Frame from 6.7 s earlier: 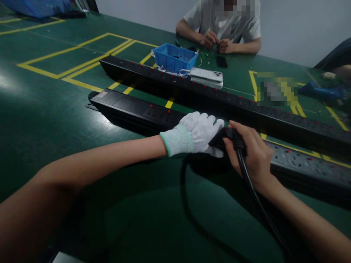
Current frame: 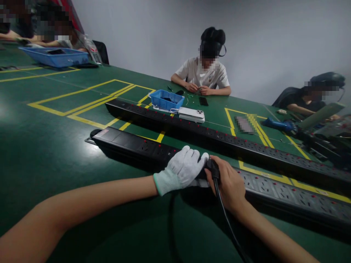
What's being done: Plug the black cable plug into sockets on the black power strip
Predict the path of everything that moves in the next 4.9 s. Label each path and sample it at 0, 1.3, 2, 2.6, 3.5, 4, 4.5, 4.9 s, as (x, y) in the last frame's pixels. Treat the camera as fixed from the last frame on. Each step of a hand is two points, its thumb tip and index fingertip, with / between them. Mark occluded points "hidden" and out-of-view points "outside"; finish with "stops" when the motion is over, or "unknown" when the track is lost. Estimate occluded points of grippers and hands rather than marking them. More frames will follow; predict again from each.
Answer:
right hand: (207, 171)/(210, 156) (212, 176)/(211, 159) stops

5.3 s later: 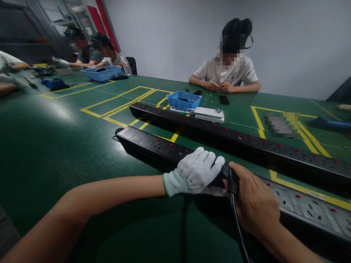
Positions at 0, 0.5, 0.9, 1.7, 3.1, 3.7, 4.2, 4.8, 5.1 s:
black cable plug: (230, 177) (256, 163) (228, 162) (208, 166) stops
left hand: (227, 195)/(222, 159) (227, 196)/(222, 160) (206, 184)/(205, 154) (204, 185)/(201, 153) stops
right hand: (231, 183)/(229, 165) (254, 166)/(255, 154) (226, 166)/(226, 151) (206, 170)/(205, 157) (208, 172)/(205, 156) stops

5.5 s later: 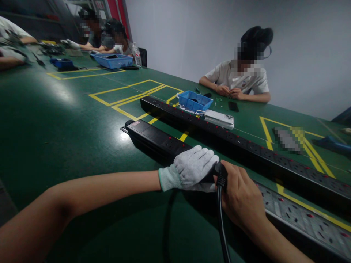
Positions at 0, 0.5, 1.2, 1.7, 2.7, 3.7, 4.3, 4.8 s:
black cable plug: (220, 173) (221, 173) (221, 174) (221, 173) (223, 174) (206, 154) (199, 162) (199, 162)
left hand: (217, 193)/(217, 158) (217, 193)/(217, 159) (217, 193)/(217, 158) (216, 193)/(217, 158) (204, 181)/(204, 152) (205, 180)/(200, 151) (202, 179)/(201, 147) (198, 167)/(201, 147)
right hand: (222, 180)/(221, 162) (221, 180)/(221, 163) (221, 179)/(220, 162) (222, 180)/(220, 163) (219, 175)/(221, 163) (203, 156)/(204, 151) (200, 169)/(201, 151) (199, 169)/(201, 151)

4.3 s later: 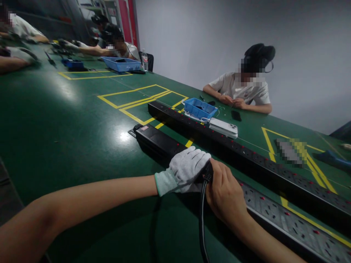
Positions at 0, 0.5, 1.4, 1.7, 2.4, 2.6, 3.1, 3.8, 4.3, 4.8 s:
left hand: (210, 188)/(210, 156) (206, 176)/(209, 156) (209, 186)/(210, 156) (209, 186)/(210, 156) (208, 187)/(209, 156) stops

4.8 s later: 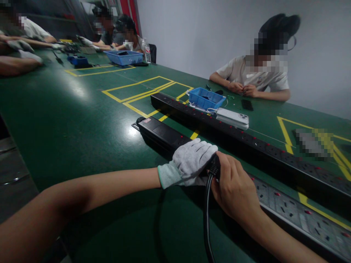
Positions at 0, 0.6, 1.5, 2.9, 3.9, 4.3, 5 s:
black cable plug: (214, 165) (214, 165) (214, 165) (214, 165) (214, 166) (214, 165) (225, 160)
left hand: (214, 182)/(215, 149) (215, 182)/(215, 149) (215, 182)/(216, 149) (215, 181)/(215, 148) (215, 182)/(216, 148) (215, 181)/(216, 148) (200, 170)/(199, 142)
right hand: (214, 173)/(216, 153) (214, 173)/(216, 153) (214, 173)/(216, 153) (215, 173)/(216, 153) (214, 173)/(215, 154) (214, 173)/(216, 154) (229, 164)/(230, 150)

